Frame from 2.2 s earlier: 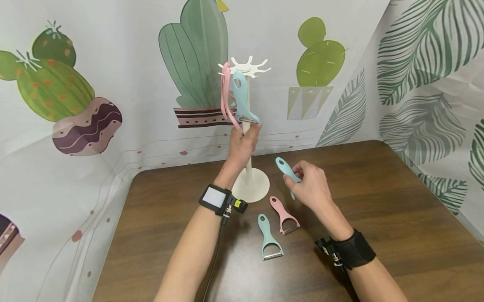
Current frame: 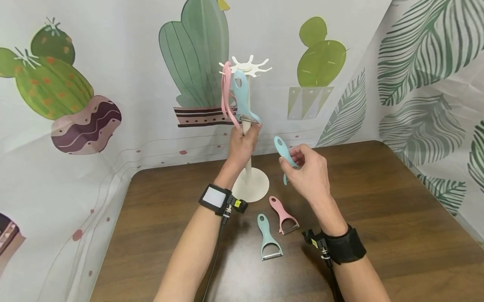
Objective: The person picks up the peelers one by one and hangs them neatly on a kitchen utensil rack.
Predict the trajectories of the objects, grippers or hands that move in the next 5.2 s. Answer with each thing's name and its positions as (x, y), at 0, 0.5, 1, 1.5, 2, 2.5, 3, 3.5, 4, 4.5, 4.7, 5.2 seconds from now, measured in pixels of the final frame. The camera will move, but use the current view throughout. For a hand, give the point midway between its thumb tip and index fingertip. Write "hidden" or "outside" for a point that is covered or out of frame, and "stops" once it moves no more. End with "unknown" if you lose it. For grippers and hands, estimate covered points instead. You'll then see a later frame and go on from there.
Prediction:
light blue peeler: (287, 157) (286, 152) (285, 149) (283, 145) (282, 141) (280, 138) (278, 133) (277, 128) (276, 121) (274, 111) (274, 104) (268, 97)
right hand: (281, 158) (281, 154) (281, 150) (279, 147) (277, 143) (276, 140) (274, 136) (273, 132) (272, 127) (269, 116) (269, 110) (262, 103)

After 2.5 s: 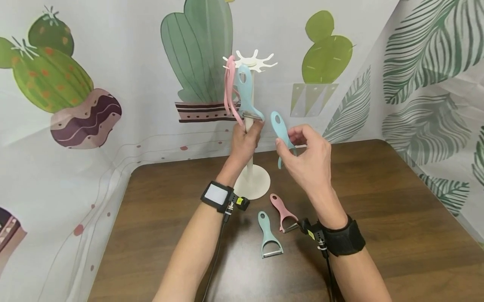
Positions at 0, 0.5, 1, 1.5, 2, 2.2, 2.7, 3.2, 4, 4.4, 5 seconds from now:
light blue peeler: (283, 135) (282, 131) (280, 125) (279, 119) (278, 108) (277, 101) (272, 94) (267, 93) (261, 92) stops
right hand: (279, 138) (278, 134) (278, 130) (276, 124) (274, 113) (274, 107) (268, 99) (263, 100) (270, 110) (277, 119) (280, 137)

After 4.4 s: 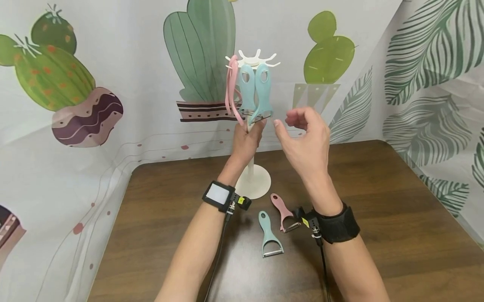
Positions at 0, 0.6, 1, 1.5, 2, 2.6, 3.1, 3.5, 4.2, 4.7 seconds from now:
right hand: (279, 119) (282, 137) (284, 148) (286, 163) (283, 178) (281, 192) (279, 198) (277, 202) (277, 205) (277, 206)

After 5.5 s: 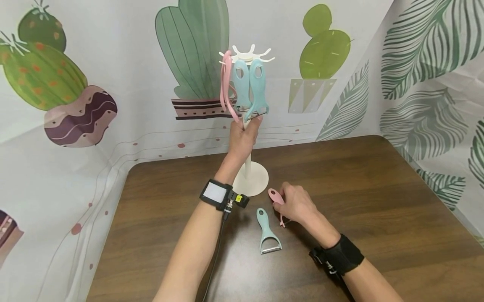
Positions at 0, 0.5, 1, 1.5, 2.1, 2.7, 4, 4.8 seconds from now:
pink peeler: (282, 206) (282, 198) (280, 193) (280, 188) (280, 183) (279, 177) (282, 166) (281, 159)
right hand: (275, 201) (276, 193) (275, 188) (275, 184) (276, 180) (274, 174) (278, 162) (276, 154)

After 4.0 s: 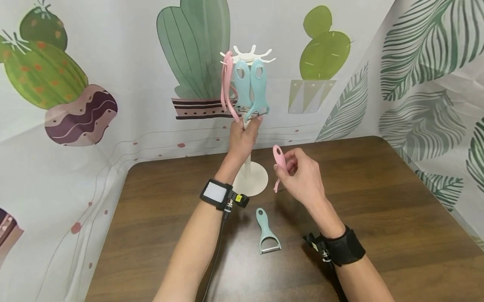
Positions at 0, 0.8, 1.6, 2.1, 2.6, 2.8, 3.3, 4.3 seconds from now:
pink peeler: (282, 166) (281, 159) (280, 147) (280, 138) (279, 130) (279, 128) (281, 123) (282, 111)
right hand: (278, 162) (276, 155) (276, 144) (276, 135) (276, 127) (276, 125) (278, 120) (278, 109)

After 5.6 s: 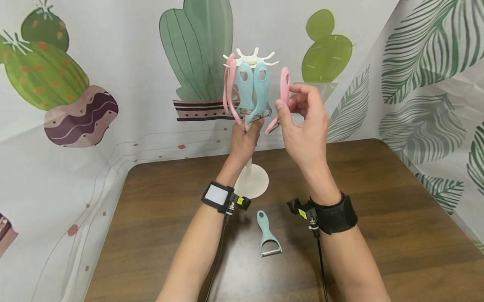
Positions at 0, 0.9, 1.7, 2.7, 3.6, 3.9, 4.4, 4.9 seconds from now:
pink peeler: (284, 97) (283, 88) (277, 85) (272, 87) stops
right hand: (281, 96) (279, 86) (274, 82) (272, 87) (281, 115) (278, 129) (276, 146) (276, 160)

